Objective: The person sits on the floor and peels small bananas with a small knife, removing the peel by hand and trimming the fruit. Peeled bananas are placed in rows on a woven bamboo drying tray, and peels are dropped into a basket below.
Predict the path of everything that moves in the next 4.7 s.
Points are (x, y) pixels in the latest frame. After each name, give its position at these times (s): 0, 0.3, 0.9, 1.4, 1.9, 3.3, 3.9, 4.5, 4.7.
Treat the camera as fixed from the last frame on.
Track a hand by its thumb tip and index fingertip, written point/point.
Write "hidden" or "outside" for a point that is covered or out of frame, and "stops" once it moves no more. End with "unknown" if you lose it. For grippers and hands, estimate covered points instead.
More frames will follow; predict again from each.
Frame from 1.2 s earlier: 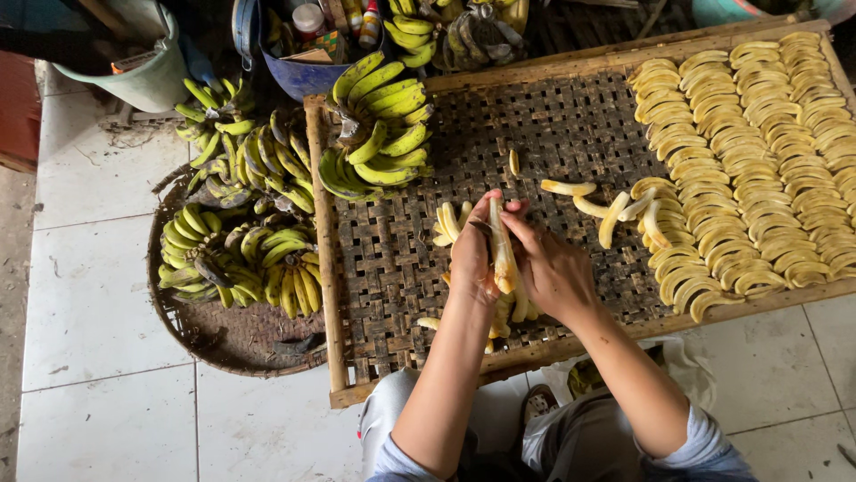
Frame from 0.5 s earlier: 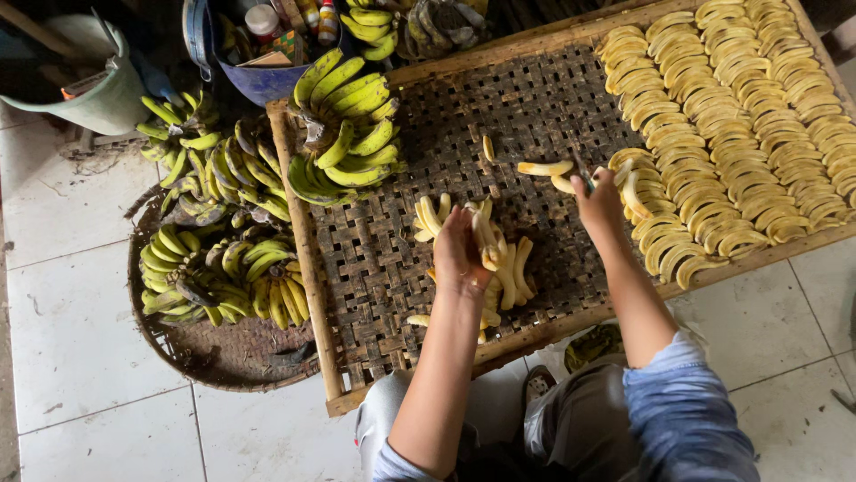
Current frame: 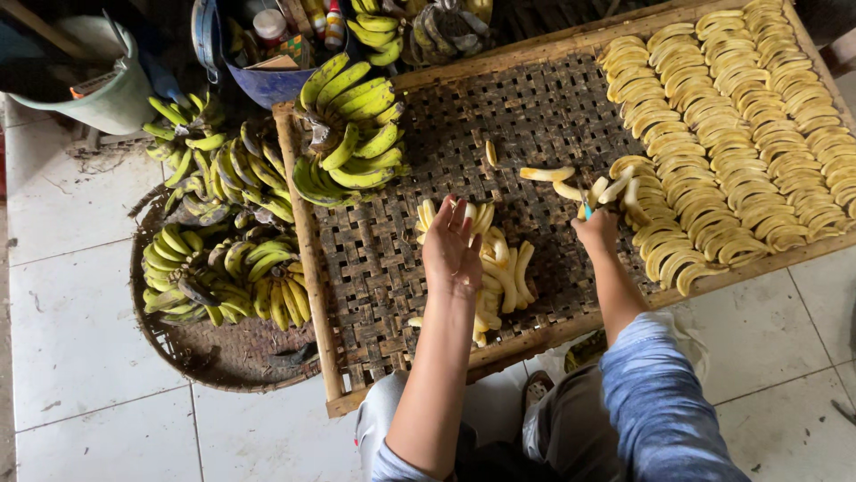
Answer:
small knife with turquoise handle: (586, 206) (569, 214) (516, 187) (518, 226) (486, 288) hidden hidden hidden (623, 200)
peeled banana: (593, 195) (536, 208) (513, 188) (482, 255) (448, 247) (486, 249) (493, 247) (468, 223) (485, 189)
left hand: (445, 207)/(450, 194) (448, 210)/(452, 199) (435, 209)/(443, 197) (422, 203)/(444, 171) (386, 203)/(412, 199) (465, 202)/(474, 205) (479, 210)/(496, 203) (438, 210)/(444, 205) (446, 207)/(446, 198)
right hand: (567, 212)/(586, 213) (537, 207)/(544, 215) (512, 197)/(529, 193) (496, 244)/(496, 220) (502, 297)/(486, 255) (506, 238)/(492, 208) (516, 224)/(517, 198) (615, 198)/(639, 181) (615, 200)/(645, 184)

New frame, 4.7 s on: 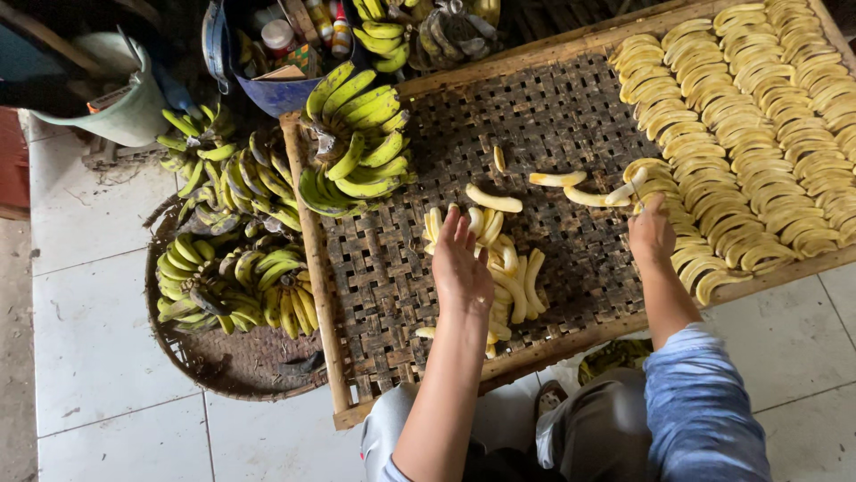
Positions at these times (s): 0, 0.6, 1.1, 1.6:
small knife with turquoise handle: (638, 205) (542, 259) (502, 317) (493, 294)
curved peeled banana: hidden (506, 257) (459, 255) (472, 258)
left hand: (451, 217)/(453, 208) (454, 212)/(484, 179) (388, 237)/(407, 209) (409, 227)/(428, 223)
right hand: (630, 205)/(662, 188) (533, 256)/(519, 234) (521, 329)/(504, 284) (518, 306)/(508, 265)

